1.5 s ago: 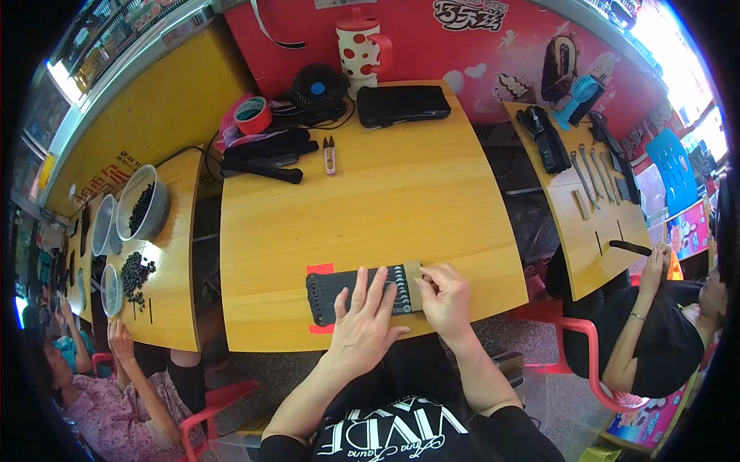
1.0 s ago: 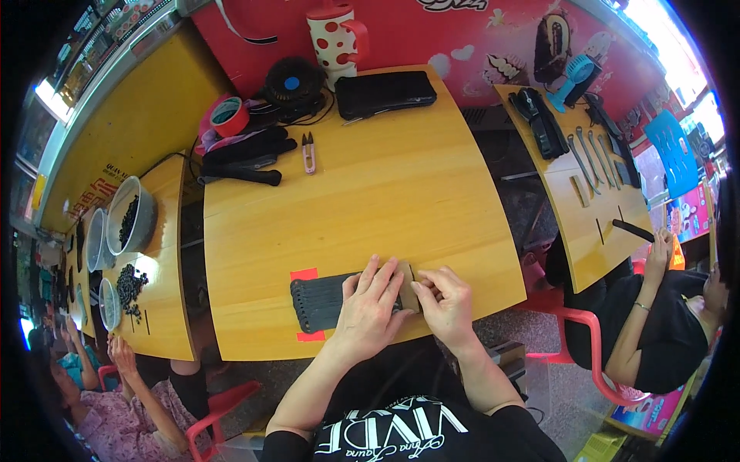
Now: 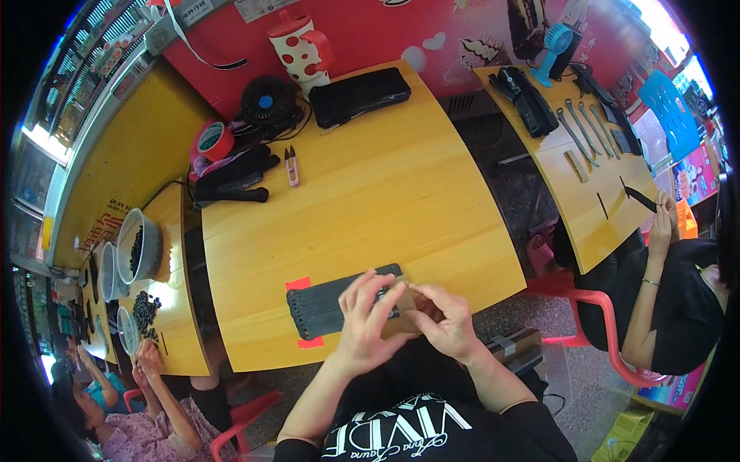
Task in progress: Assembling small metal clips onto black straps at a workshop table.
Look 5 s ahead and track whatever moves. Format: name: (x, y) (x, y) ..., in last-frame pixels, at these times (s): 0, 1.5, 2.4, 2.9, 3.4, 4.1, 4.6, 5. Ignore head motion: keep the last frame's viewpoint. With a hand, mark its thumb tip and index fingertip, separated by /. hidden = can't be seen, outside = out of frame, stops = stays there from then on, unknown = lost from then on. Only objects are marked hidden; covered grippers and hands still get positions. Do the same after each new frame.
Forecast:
sheet of black straps with white print: (342, 303) (347, 302) (350, 301) (350, 302) (348, 301) (341, 309) (341, 326) (341, 337)
small tan block: (404, 303) (452, 273) stops
left hand: (411, 332)/(405, 287) (322, 334)/(305, 336) (307, 323)/(295, 319) (312, 315)/(307, 315) (313, 304)/(300, 298) (378, 342)/(374, 326) (444, 422)/(461, 427) (283, 338)/(280, 339)
right hand: (411, 311)/(411, 294) (426, 306)/(428, 309) (421, 305)/(426, 307) (423, 305)/(428, 305) (423, 303)/(426, 298) (353, 367)/(343, 360) (350, 352)/(338, 331) (421, 348)/(411, 334)

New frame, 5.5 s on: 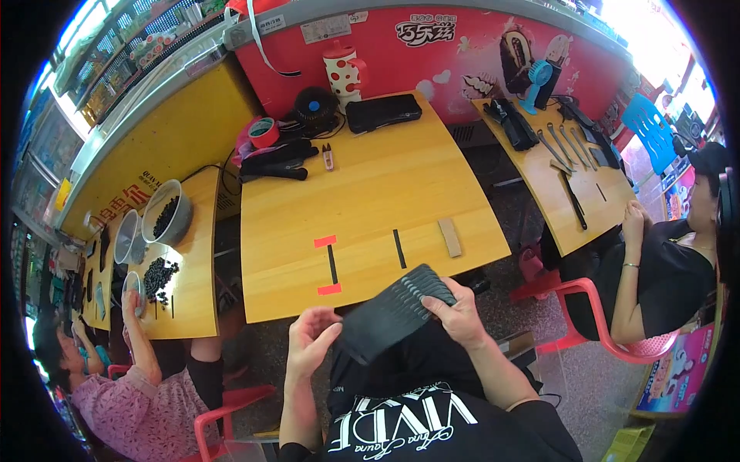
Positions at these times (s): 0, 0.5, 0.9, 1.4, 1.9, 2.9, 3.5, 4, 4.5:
sheet of black straps with white print: (393, 314) (400, 349) (405, 342) (398, 346) (395, 339) (392, 293) (423, 275) (401, 260) (403, 183)
left hand: (341, 326)/(336, 313) (397, 304)/(402, 299) (397, 301)/(401, 299) (392, 302)/(395, 298) (384, 294)/(390, 295) (378, 299)/(386, 296) (392, 319)/(397, 308) (341, 250)/(341, 233) (338, 197)/(328, 179)
right hand: (422, 298)/(418, 286) (412, 309)/(409, 311) (415, 296)/(414, 302) (400, 315)/(404, 318) (400, 328)/(392, 317) (406, 335)/(403, 345) (416, 320)/(408, 325) (447, 236)/(441, 225) (459, 167)/(459, 169)

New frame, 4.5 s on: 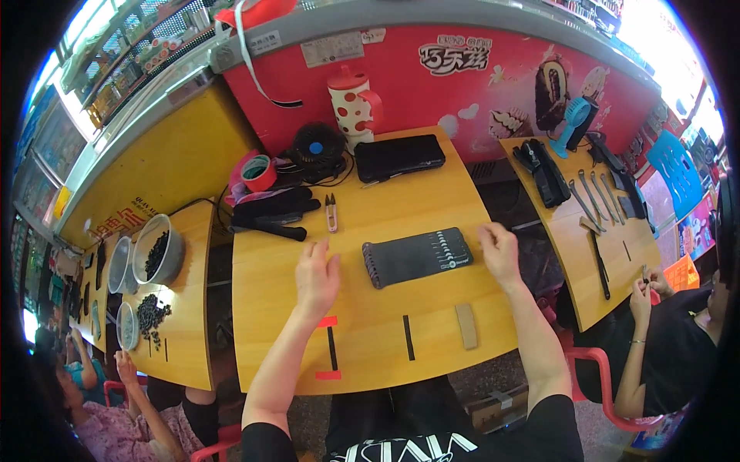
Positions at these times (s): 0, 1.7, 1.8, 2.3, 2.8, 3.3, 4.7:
left hand: (338, 261)/(327, 238) (390, 292)/(374, 243) (454, 301)/(449, 253) (432, 275)/(425, 231) (407, 275)/(411, 236) (431, 286)/(435, 243) (401, 296)/(398, 249)
right hand: (480, 229)/(479, 230) (457, 246)/(452, 231) (460, 246)/(455, 231) (459, 244)/(455, 229) (462, 245)/(455, 231) (469, 238)/(465, 222) (453, 247)/(465, 225)

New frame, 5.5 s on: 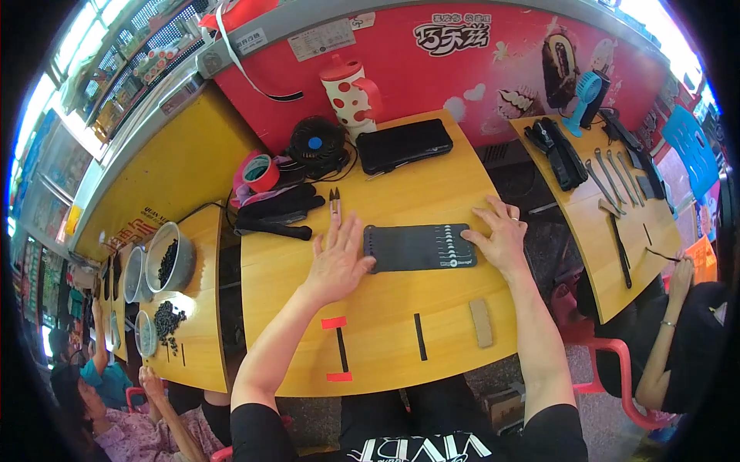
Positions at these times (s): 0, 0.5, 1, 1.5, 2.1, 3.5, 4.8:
sheet of black straps with white print: (420, 247) (420, 247) (425, 267) (416, 254) (408, 254) (419, 258) (425, 242)
left hand: (373, 259)/(358, 220) (360, 241)/(348, 213) (375, 256)/(367, 234) (369, 227)/(367, 213) (358, 240)/(355, 227) (348, 237)/(355, 235) (382, 238)/(382, 218)
right hand: (466, 238)/(477, 213) (468, 230)/(478, 212) (461, 254)/(465, 240) (460, 251)/(461, 236) (519, 384)/(518, 387) (479, 344)/(483, 340) (483, 246)/(489, 222)

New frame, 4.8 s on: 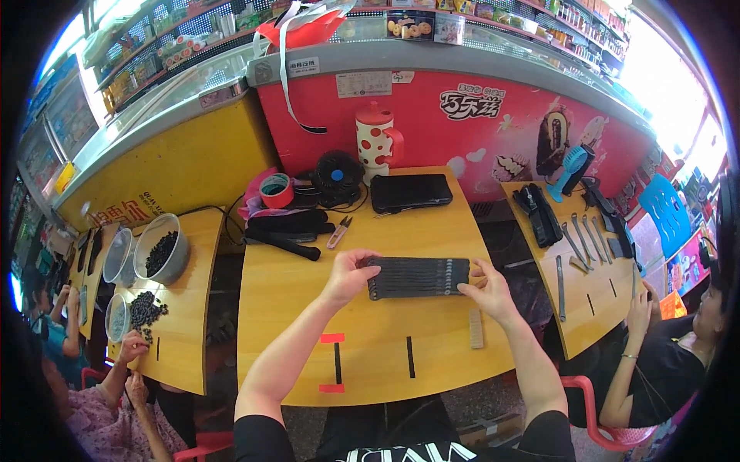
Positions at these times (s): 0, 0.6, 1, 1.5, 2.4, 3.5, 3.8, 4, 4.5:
sheet of black straps with white print: (419, 277) (423, 276) (420, 272) (420, 213) (408, 191) stops
narrow bundle of black straps: (284, 244) (284, 244) (284, 244) (284, 244) (284, 244) (286, 252) (292, 292) (274, 301) (344, 413)
left hand: (380, 270)/(381, 253) (379, 296)/(385, 286) (373, 287)/(375, 267) (379, 204)/(377, 214) (375, 188)/(369, 197) (283, 256)/(290, 241) (294, 293)/(294, 288) (279, 303)/(279, 296) (357, 413)/(347, 402)
right hand: (465, 286)/(472, 267) (472, 274)/(457, 266) (466, 273)/(459, 265) (463, 217)/(461, 218) (445, 192)/(449, 187) (487, 306)/(486, 303) (485, 301)/(484, 298) (482, 295)/(481, 293) (365, 394)/(357, 370)

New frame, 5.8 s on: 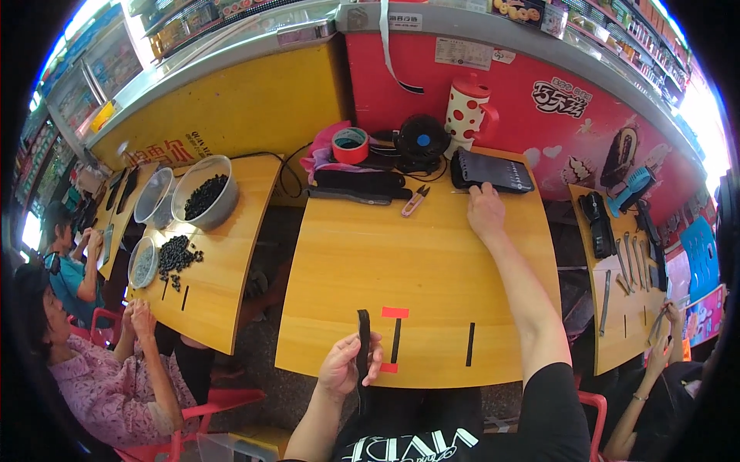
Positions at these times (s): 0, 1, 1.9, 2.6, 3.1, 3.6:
narrow bundle of black straps: (363, 358) (409, 396) (428, 425) (442, 430) (425, 432) (416, 432)
thin metal pick tool: (467, 192) (507, 330) stops
left hand: (353, 339)/(377, 337) (415, 411)/(421, 390) (421, 450)/(405, 449) (414, 442)/(410, 430) (408, 442)/(405, 433) (412, 438)/(405, 435)
right hand: (473, 201)/(473, 196) (425, 395)/(442, 389) (429, 420)/(452, 417) (465, 435)/(478, 425) (425, 430)/(435, 415) (441, 438)/(433, 437)

